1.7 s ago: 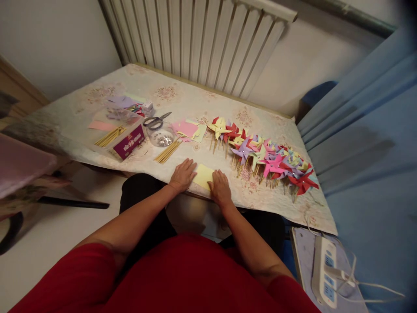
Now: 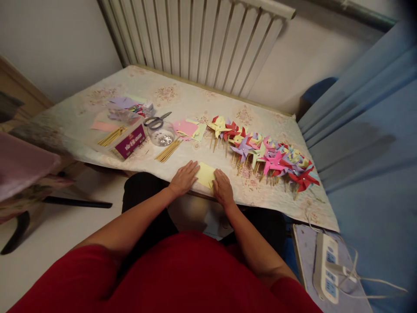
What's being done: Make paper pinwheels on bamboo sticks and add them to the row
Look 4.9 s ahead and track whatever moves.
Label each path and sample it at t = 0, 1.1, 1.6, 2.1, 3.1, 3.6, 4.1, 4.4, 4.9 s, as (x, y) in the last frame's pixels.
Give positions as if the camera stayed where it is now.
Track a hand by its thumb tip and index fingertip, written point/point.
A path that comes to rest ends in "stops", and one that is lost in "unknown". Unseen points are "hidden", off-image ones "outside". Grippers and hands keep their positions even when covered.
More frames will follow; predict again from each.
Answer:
left hand: (196, 177)/(199, 167) (191, 188)/(196, 178) (189, 190)/(192, 180) (193, 188)/(196, 175) (209, 180)/(210, 169) (208, 181)/(209, 169) (209, 181)/(209, 169) (209, 181)/(209, 169) (202, 183)/(204, 171)
right hand: (214, 181)/(213, 171) (209, 196)/(208, 184) (212, 199)/(210, 187) (207, 196)/(208, 183) (215, 189)/(214, 179) (211, 182)/(213, 172) (217, 182)/(215, 173) (213, 186)/(212, 177) (213, 186)/(212, 177)

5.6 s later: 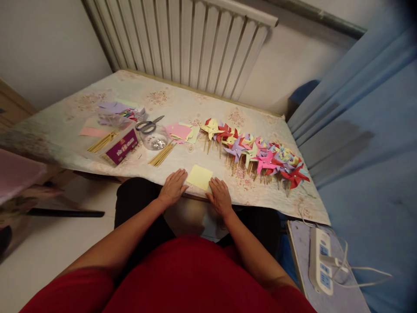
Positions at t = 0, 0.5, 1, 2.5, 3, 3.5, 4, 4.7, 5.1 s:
left hand: (187, 185)/(188, 174) (188, 184)/(190, 176) (189, 184)/(191, 177) (194, 180)/(194, 175) (193, 180)/(192, 174) (190, 173)/(194, 177) (192, 179)/(195, 177) (194, 180)/(198, 176) (196, 181)/(199, 176)
right hand: (208, 193)/(208, 182) (207, 195)/(208, 183) (207, 195)/(208, 183) (204, 190)/(208, 181) (202, 181)/(202, 184) (202, 184)/(199, 185) (199, 191)/(196, 192) stops

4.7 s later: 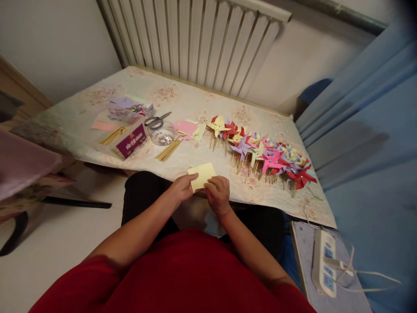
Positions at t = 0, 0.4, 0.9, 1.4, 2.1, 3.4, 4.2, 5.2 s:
left hand: (199, 175)/(203, 172) (202, 177)/(204, 172) (203, 176)/(205, 170) (206, 175)/(207, 168) (204, 175)/(204, 168) (206, 177)/(204, 168) (204, 183)/(205, 175) (204, 179)/(203, 177)
right hand: (207, 186)/(204, 186) (207, 187)/(203, 186) (207, 184)/(205, 183) (209, 179)/(208, 182) (210, 179)/(209, 184) (209, 181)/(209, 185) (221, 169)/(223, 164) (212, 179)/(210, 178)

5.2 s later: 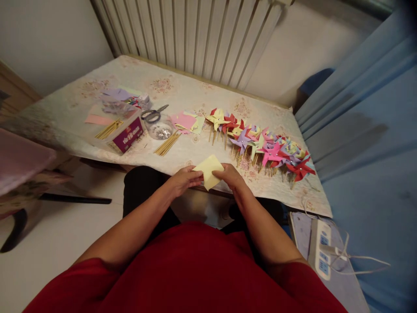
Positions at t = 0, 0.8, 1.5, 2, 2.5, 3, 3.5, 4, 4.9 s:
right hand: (213, 173)/(210, 171) (209, 173)/(207, 172) (213, 168)/(213, 169) (213, 186)/(208, 180) (210, 183)/(207, 178) (209, 176)/(209, 180) (209, 176)/(210, 180) (208, 176)/(209, 180) (226, 167)/(226, 170)

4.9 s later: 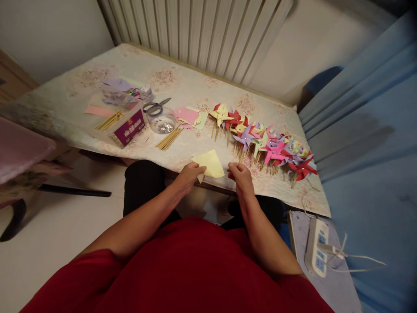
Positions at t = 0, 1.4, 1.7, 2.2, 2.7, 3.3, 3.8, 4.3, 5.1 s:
pale yellow square of paper: (208, 165) (219, 165) (218, 165) (217, 164) stops
left hand: (208, 168)/(203, 169) (206, 162)/(210, 166) (215, 167)/(216, 167) (217, 164)/(218, 165) (216, 164)/(217, 164) (213, 164)/(214, 164) (214, 164)/(215, 165) (215, 167)/(215, 171) (215, 168)/(214, 171)
right hand: (229, 164)/(229, 167) (220, 167)/(220, 161) (219, 164)/(220, 159) (217, 165)/(218, 159) (221, 166)/(220, 165) (219, 177)/(215, 173) (218, 178)/(213, 174) (217, 171)/(216, 175) (218, 170)/(217, 175)

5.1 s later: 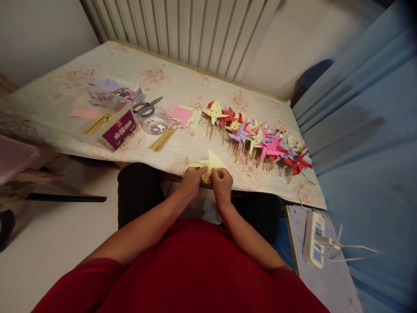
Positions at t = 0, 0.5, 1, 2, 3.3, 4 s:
pale yellow square of paper: (210, 165) (210, 165) (210, 165) (210, 174) (213, 169) (212, 168)
right hand: (214, 169)/(213, 174) (214, 169)/(213, 174) (213, 169)/(213, 174) (213, 172)/(212, 173) (213, 168)/(213, 164) (210, 168)/(212, 162)

